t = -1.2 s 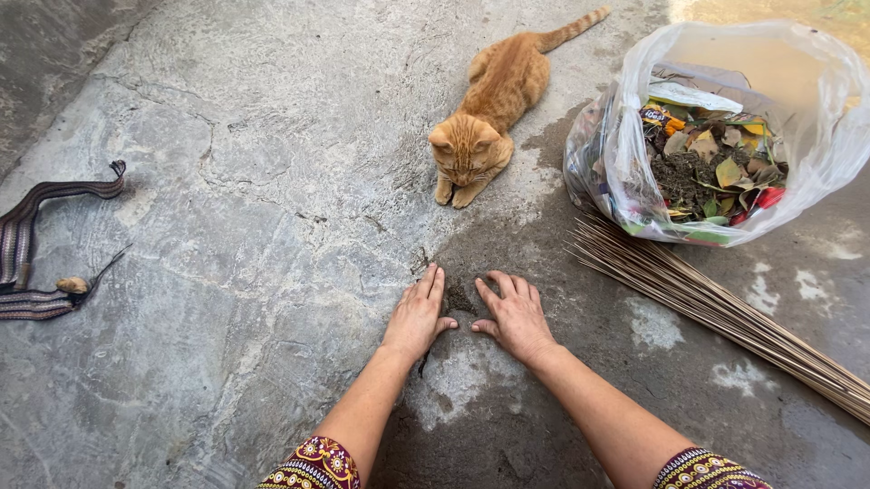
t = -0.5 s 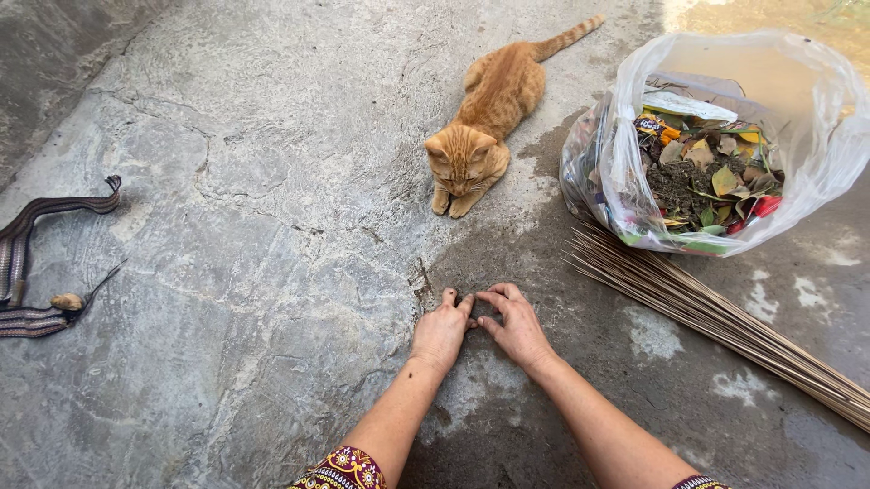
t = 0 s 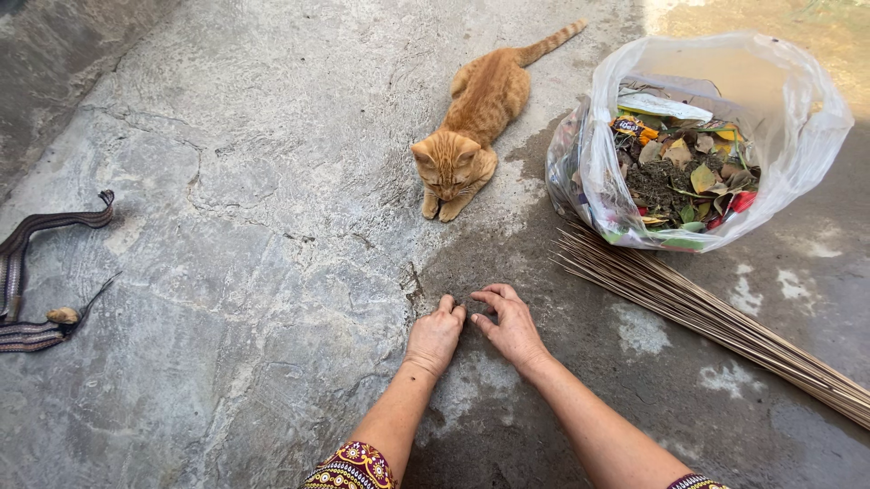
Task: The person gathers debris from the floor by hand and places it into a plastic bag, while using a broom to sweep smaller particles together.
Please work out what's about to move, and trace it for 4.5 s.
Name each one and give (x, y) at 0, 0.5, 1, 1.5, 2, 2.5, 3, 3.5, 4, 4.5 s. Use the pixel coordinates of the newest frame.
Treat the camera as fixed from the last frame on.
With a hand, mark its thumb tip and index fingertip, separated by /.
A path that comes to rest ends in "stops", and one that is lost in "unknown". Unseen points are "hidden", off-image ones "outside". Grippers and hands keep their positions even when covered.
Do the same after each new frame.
left hand: (451, 322)/(457, 310) (480, 235)/(480, 227) (671, 150)/(673, 127) (455, 335)/(412, 302) (490, 326)/(438, 292) (464, 319)/(468, 294) (452, 317)/(462, 302) (464, 259)/(465, 250) (658, 102)/(658, 89) (641, 58)/(648, 82)
right hand: (474, 319)/(473, 295) (519, 291)/(520, 265) (589, 255)/(593, 232) (520, 309)/(515, 288) (501, 319)/(495, 297) (500, 312)/(495, 292) (501, 312)/(497, 295) (529, 267)/(519, 245) (801, 84)/(773, 61) (668, 106)/(670, 69)

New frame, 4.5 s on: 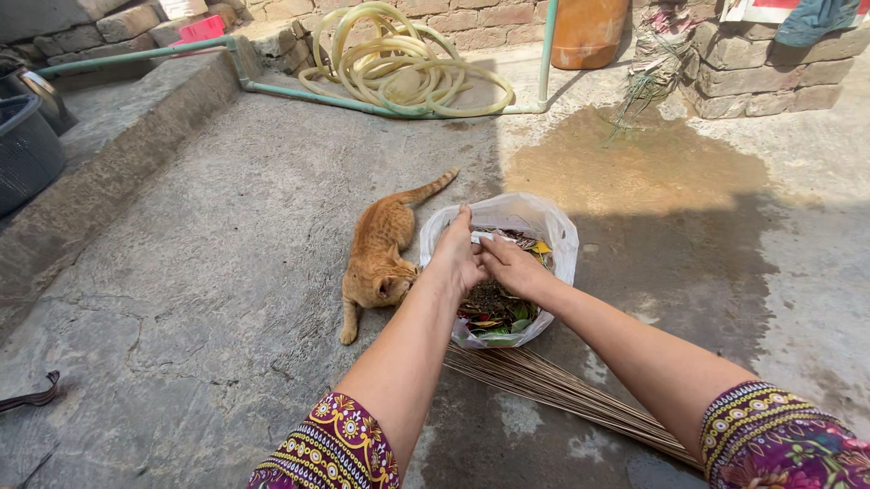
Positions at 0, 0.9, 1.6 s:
left hand: (462, 210)/(481, 220) (443, 268)/(414, 246) (457, 281)/(443, 275)
right hand: (471, 249)/(471, 221) (554, 254)/(556, 244) (531, 261)/(532, 263)

